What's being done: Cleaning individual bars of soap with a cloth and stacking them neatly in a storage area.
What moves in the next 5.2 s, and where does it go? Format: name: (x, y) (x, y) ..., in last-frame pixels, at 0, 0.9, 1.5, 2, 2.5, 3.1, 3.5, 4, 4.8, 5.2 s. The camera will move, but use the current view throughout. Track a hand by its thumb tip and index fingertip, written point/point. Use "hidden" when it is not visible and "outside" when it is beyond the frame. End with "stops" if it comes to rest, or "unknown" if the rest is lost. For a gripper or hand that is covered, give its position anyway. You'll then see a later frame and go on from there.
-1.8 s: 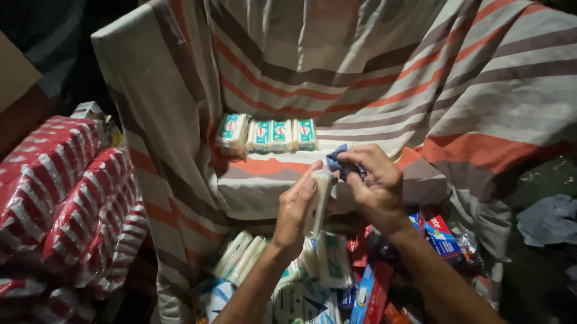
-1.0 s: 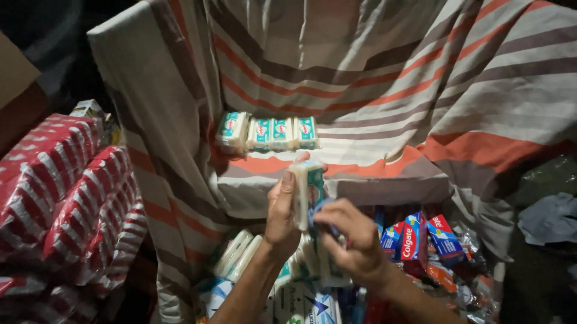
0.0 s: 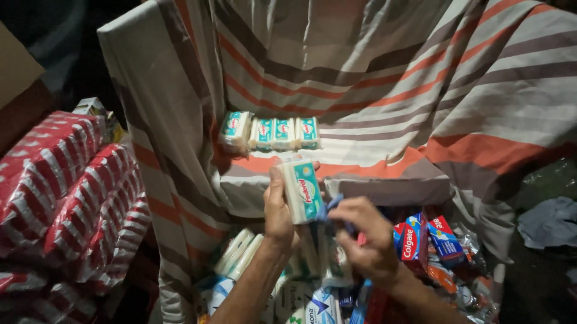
blue cleaning cloth: (332, 212) (347, 229) (345, 234) (342, 233) (344, 234) (346, 235) (346, 234) (350, 230) (335, 150) (325, 198)
white soap bar in teal wrapper: (303, 191) (272, 148) (267, 118) (271, 121) (264, 119) (262, 125) stops
white soap bar in teal wrapper: (234, 251) (234, 251) (234, 251) (234, 251) (234, 251) (236, 247) (237, 244) (270, 218) (318, 174) (319, 171)
left hand: (274, 169)/(299, 157) (258, 126)/(253, 148) (262, 101)/(251, 98) (285, 136)/(273, 116) (263, 124)/(266, 126) (264, 220)/(257, 221) (247, 238)/(230, 245) (272, 227)/(260, 209) (304, 154)/(327, 158) (298, 154)/(331, 159)
right hand: (335, 226)/(328, 217) (357, 239)/(349, 231) (356, 244)/(348, 235) (356, 248)/(344, 238) (357, 247)/(349, 233) (356, 248)/(349, 235) (355, 249)/(348, 235) (359, 245)/(352, 230) (341, 165)/(331, 145) (330, 216)/(323, 206)

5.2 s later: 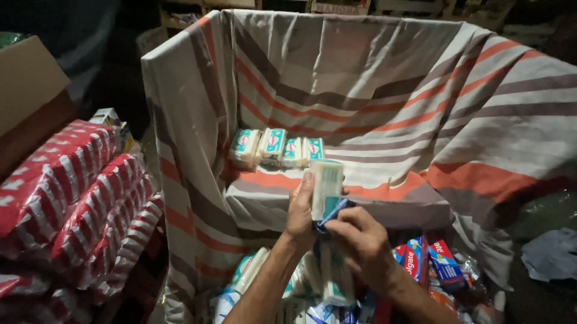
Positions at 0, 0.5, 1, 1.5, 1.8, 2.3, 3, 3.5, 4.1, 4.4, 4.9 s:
blue cleaning cloth: (332, 216) (332, 186) (342, 161) (331, 207) (349, 160) (338, 211) (355, 205) (352, 181) (354, 183) (352, 190) (354, 196)
white soap bar in teal wrapper: (326, 190) (325, 196) (328, 196) (327, 191) (329, 194) (328, 193) (331, 200) (343, 203) (346, 205) (344, 208) (340, 209)
left hand: (307, 172)/(338, 179) (311, 172)/(333, 179) (314, 172)/(335, 182) (311, 176)/(329, 184) (313, 172)/(336, 187) (316, 182)/(336, 175) (324, 188)/(338, 173) (354, 217)/(348, 185) stops
right hand: (336, 234)/(329, 224) (336, 202)/(330, 192) (349, 166)/(345, 161) (335, 218)/(333, 209) (356, 164)/(351, 161) (346, 222)/(342, 213) (364, 216)/(358, 209) (363, 185)/(354, 181) (365, 187)/(355, 185) (361, 193)/(354, 191) (363, 197)/(356, 196)

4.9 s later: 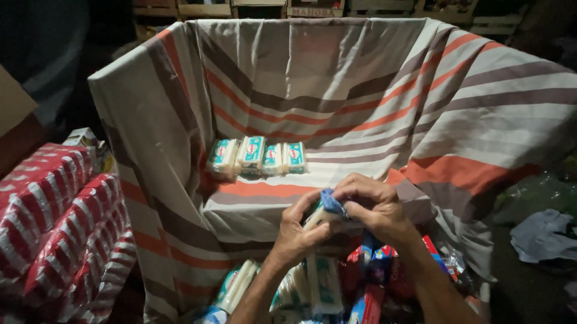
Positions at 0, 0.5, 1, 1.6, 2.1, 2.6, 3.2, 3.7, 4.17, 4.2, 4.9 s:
blue cleaning cloth: (332, 202) (331, 198) (329, 195) (329, 191) (317, 233) (322, 217) (327, 198) (317, 247) (327, 187) (326, 188) (331, 194)
white soap bar in teal wrapper: (319, 217) (322, 216) (322, 213) (315, 216) (312, 210) (312, 217) (308, 214) stops
left hand: (333, 224)/(329, 193) (338, 224)/(330, 194) (336, 222)/(328, 193) (308, 196)/(310, 174) (300, 189)/(307, 177) (300, 191)/(307, 189) (299, 191)/(305, 184) (295, 186)/(300, 180) stops
right hand: (342, 203)/(334, 202) (341, 202)/(331, 198) (341, 197)/(332, 194) (342, 206)/(332, 192) (329, 250)/(320, 237) (333, 228)/(326, 219) (334, 205)/(329, 194) (325, 257)/(317, 246) (332, 194)/(327, 185) (332, 195)/(326, 186) (339, 198)/(332, 190)

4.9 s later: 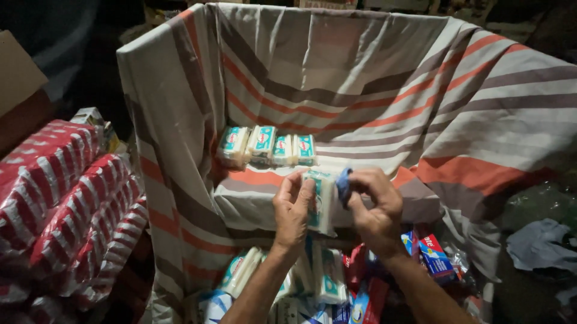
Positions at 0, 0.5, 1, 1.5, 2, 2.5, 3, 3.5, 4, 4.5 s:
blue cleaning cloth: (344, 185) (335, 189) (330, 220) (332, 188) (333, 172) (329, 222) (333, 161) (343, 170) (329, 177) (330, 177)
left hand: (310, 180)/(310, 175) (308, 180)/(322, 165) (313, 183)/(325, 167) (312, 181)/(330, 171) (310, 183)/(330, 186) (309, 181)/(325, 169) (317, 183)/(333, 203) (320, 185)/(335, 198) (321, 182)/(335, 201) (322, 183)/(336, 195)
right hand: (352, 190)/(346, 182) (345, 194)/(340, 189) (334, 234)/(333, 225) (334, 203)/(326, 193) (338, 182)/(334, 171) (328, 243)/(323, 232) (338, 162)/(329, 155) (351, 171)/(342, 170) (337, 178)/(325, 177) (339, 177)/(326, 176)

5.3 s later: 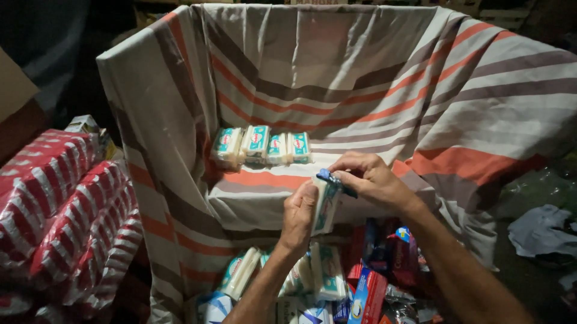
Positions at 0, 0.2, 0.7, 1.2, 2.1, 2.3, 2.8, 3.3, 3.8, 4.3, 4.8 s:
blue cleaning cloth: (331, 178) (324, 184) (334, 178) (317, 180) (307, 213) (312, 227) (314, 223) (313, 226) (310, 223) (311, 224) (334, 181)
white soap bar in teal wrapper: (325, 205) (325, 210) (325, 206) (324, 212) (311, 190) (313, 195) (313, 196) (308, 195) (298, 191) (297, 192) (301, 197)
left hand: (314, 182)/(329, 182) (315, 183)/(329, 182) (315, 185)/(329, 183) (317, 186)/(333, 181) (300, 181)/(303, 162) (307, 183)/(303, 162) (309, 183)/(302, 163) (301, 181)/(296, 161) (270, 179)/(299, 170) (277, 181)/(295, 169) (273, 176)/(301, 169)
right hand: (334, 176)/(325, 175) (329, 179)/(320, 177) (338, 174)/(332, 175) (325, 182)/(317, 179) (312, 225)/(310, 212) (325, 236)/(313, 229) (325, 236)/(318, 225) (325, 240)/(319, 228) (313, 231)/(310, 226) (314, 228)/(308, 230) (344, 170)/(341, 164)

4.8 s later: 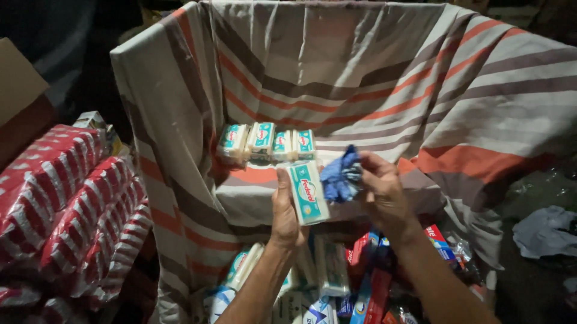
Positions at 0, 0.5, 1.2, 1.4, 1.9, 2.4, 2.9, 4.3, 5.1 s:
blue cleaning cloth: (342, 176) (328, 173) (331, 172) (337, 213) (322, 166) (356, 189) (368, 166) (334, 180) (335, 216)
white soap bar in teal wrapper: (307, 192) (312, 194) (315, 196) (312, 194) (326, 203) (317, 199) (325, 194) (318, 200) (313, 199)
left hand: (280, 170)/(308, 164) (289, 168)/(309, 174) (293, 172)/(310, 175) (289, 171)/(309, 168) (313, 172)/(325, 166) (295, 173)/(313, 184) (330, 190)/(325, 168) (301, 175)/(309, 167) (296, 173)/(306, 167)
right hand: (352, 165)/(349, 159) (326, 193)/(325, 176) (336, 186)/(331, 179) (347, 229)/(339, 219) (327, 177)/(323, 170) (360, 203)/(355, 194) (370, 177)/(364, 167) (340, 197)/(332, 182) (344, 229)/(334, 219)

